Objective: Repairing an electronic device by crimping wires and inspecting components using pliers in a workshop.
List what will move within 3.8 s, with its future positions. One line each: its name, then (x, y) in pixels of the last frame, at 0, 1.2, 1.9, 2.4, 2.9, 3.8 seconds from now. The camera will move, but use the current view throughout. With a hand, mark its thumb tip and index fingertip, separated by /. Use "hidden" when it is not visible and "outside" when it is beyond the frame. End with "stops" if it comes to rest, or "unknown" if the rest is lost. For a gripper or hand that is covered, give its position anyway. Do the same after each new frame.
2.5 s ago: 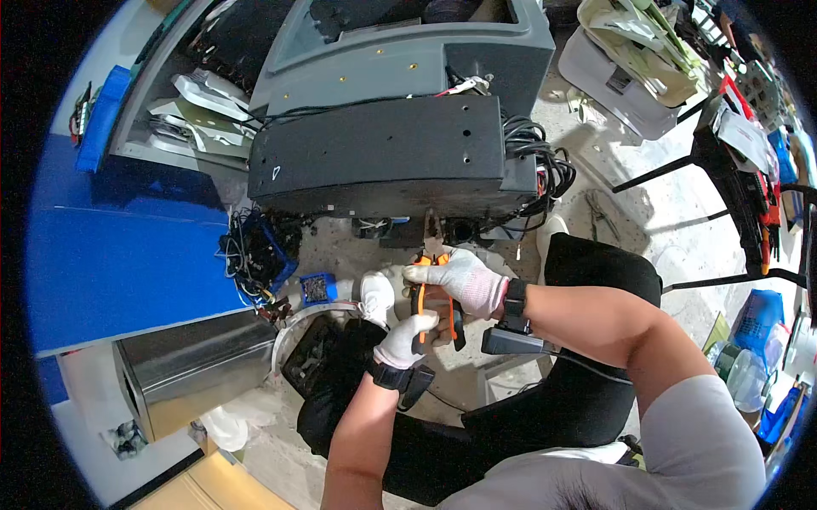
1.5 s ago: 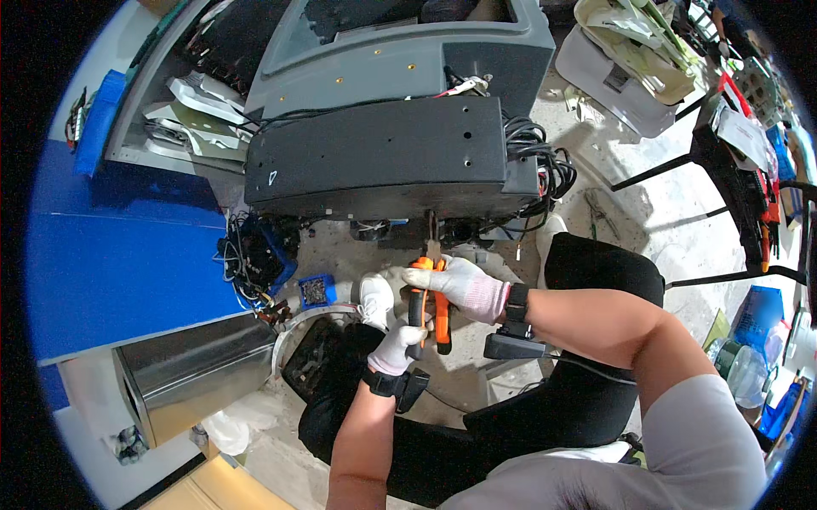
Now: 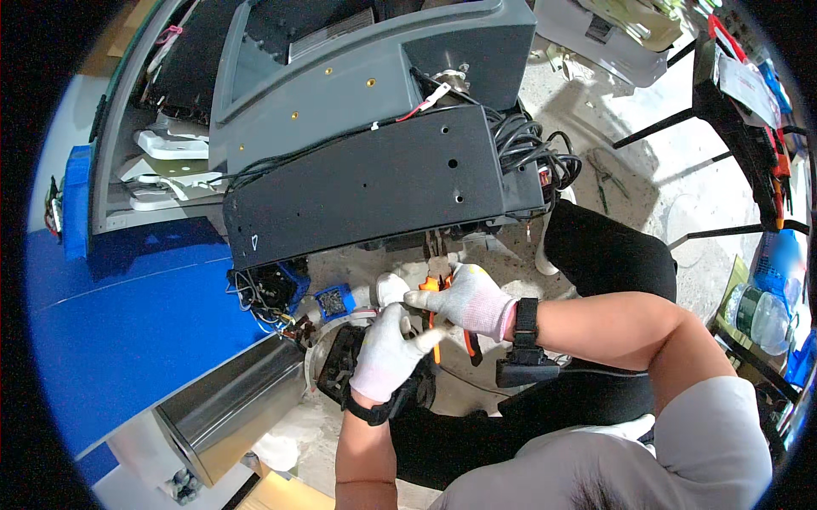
left hand: (439, 331)/(412, 318) (281, 320)/(305, 315) (480, 320)/(420, 294) (453, 352)/(457, 323) (458, 327)/(464, 318) (484, 342)/(447, 300)
right hand: (409, 298)/(428, 304) (425, 288)/(447, 282) (419, 288)/(440, 278) (414, 297)/(425, 293) (416, 306)/(443, 297) (424, 284)/(437, 282)

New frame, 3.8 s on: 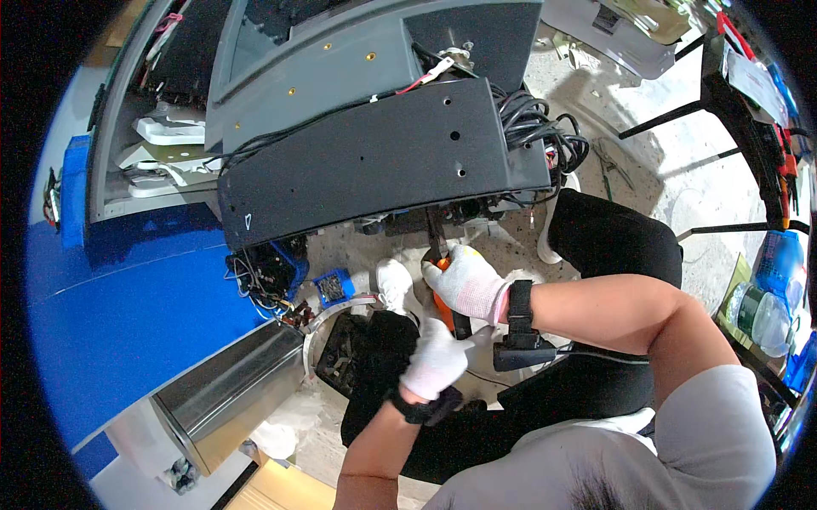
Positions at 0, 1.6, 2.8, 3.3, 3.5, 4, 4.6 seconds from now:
left hand: (486, 329)/(449, 285) (432, 344)/(469, 313) (449, 341)/(458, 306) (480, 321)/(477, 310) (474, 324)/(474, 316) (472, 324)/(460, 330) (469, 318)/(464, 313)
right hand: (426, 267)/(440, 266) (416, 274)/(419, 289) (413, 277)/(426, 280) (434, 289)/(460, 283) (435, 288)/(460, 273) (427, 286)/(449, 270) (423, 284)/(453, 270)

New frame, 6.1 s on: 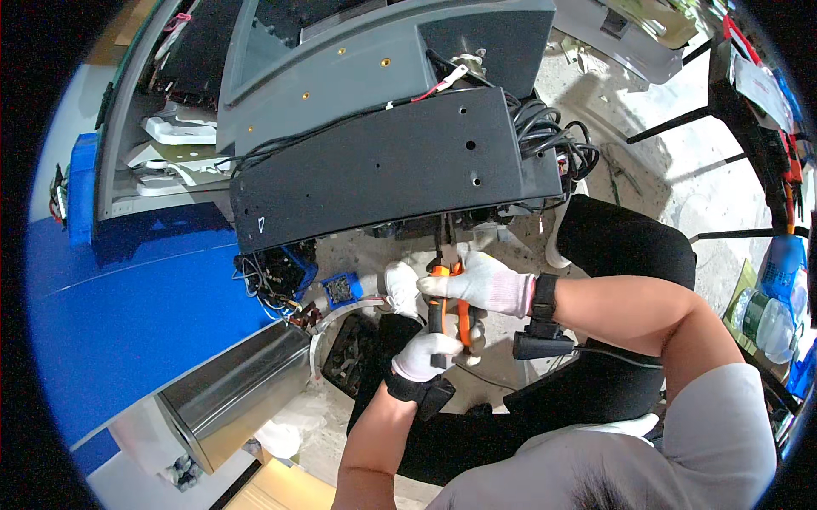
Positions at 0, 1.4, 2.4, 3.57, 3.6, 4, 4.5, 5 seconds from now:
left hand: (452, 343)/(477, 318) (452, 320)/(467, 303) (475, 337)/(480, 317) (466, 335)/(477, 314) (464, 335)/(477, 314) (482, 319)/(470, 290) (461, 330)/(465, 309) (466, 297)/(471, 286)
right hand: (424, 292)/(434, 293) (431, 291)/(428, 287) (427, 274)/(451, 260) (432, 274)/(437, 276) (434, 274)/(430, 281) (435, 272)/(448, 276) (426, 275)/(457, 260) (428, 278)/(432, 287)

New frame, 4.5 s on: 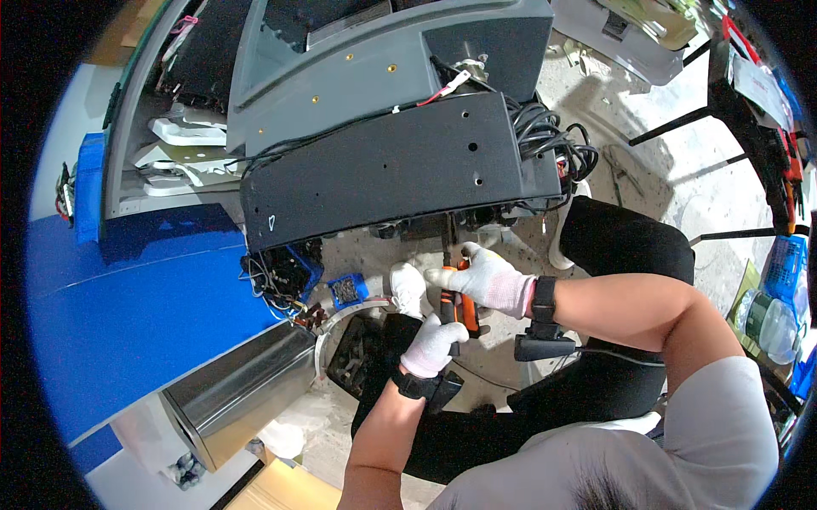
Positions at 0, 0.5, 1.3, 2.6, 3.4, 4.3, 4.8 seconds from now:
orange and black pliers: (456, 272) (460, 273) (460, 270) (473, 292) (462, 328) (467, 351) (442, 300)
left hand: (464, 329)/(468, 309) (469, 297)/(475, 286) (468, 330)/(473, 308) (402, 265)/(414, 257) (417, 281)/(428, 279) (299, 317)/(304, 314) (389, 297)/(393, 295)
right hand: (430, 275)/(461, 261) (432, 277)/(436, 287) (434, 283)/(446, 267) (455, 292)/(462, 290) (449, 337)/(467, 333) (458, 362)/(467, 352) (432, 307)/(439, 294)

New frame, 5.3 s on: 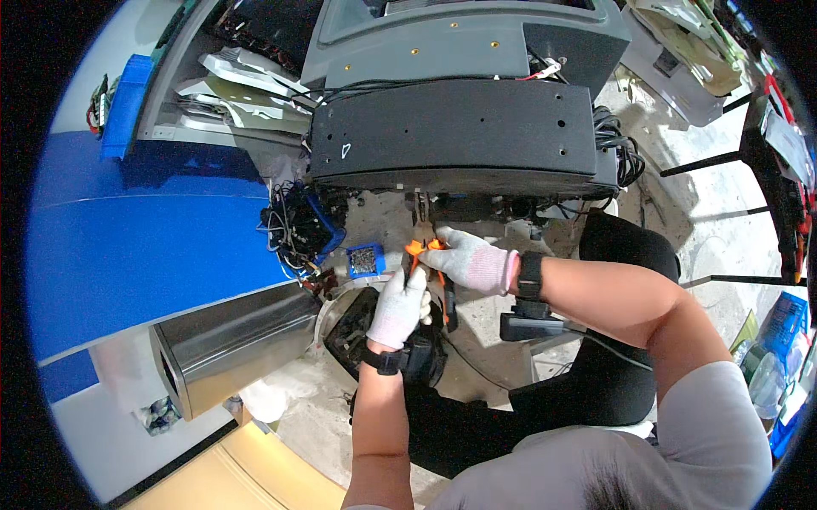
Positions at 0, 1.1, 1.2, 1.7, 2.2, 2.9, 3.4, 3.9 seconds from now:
orange and black pliers: (425, 249) (416, 244) (416, 245) (409, 241) (407, 233) (404, 229) (401, 223) (397, 236)
left hand: (421, 269)/(423, 280) (413, 260)/(412, 274) (413, 260)/(413, 271) (406, 251)/(401, 262) (405, 245)/(394, 251) (398, 239)/(396, 251) (392, 234)/(392, 243) (388, 242)/(389, 255)
right hand: (422, 259)/(427, 251) (412, 252)/(429, 258) (413, 257)/(427, 257) (429, 270)/(446, 255) (760, 290)/(750, 247) (718, 433)/(734, 421) unknown

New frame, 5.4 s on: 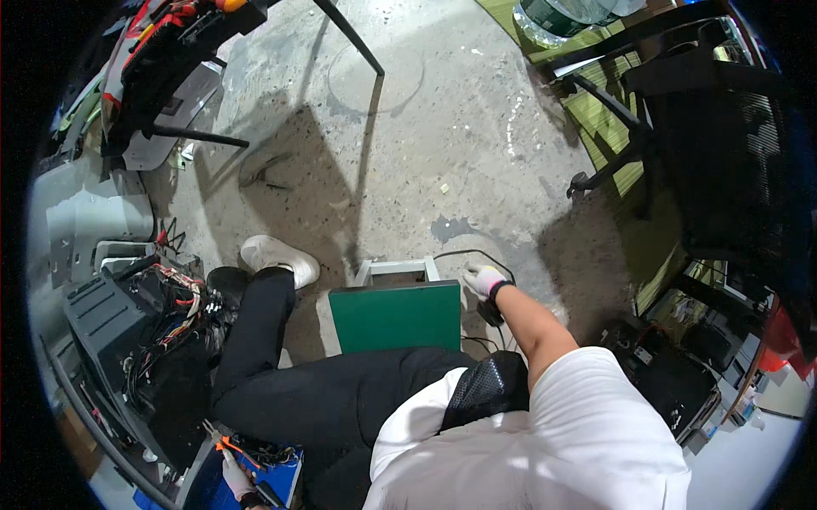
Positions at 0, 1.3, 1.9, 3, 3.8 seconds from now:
orange and black pliers: (223, 445) (259, 427) (240, 425) (220, 424) (230, 425)
small stool with green seat: (396, 312) (345, 333) (296, 413) stops
left hand: (220, 449)/(235, 460) (259, 436)/(268, 437) (244, 432)/(255, 436) (222, 434)/(238, 431) (235, 435)/(249, 430)
right hand: (464, 274)/(470, 268) (453, 249)/(457, 250) (394, 175)/(420, 156) (209, 415)/(223, 416) (230, 429)/(237, 420)

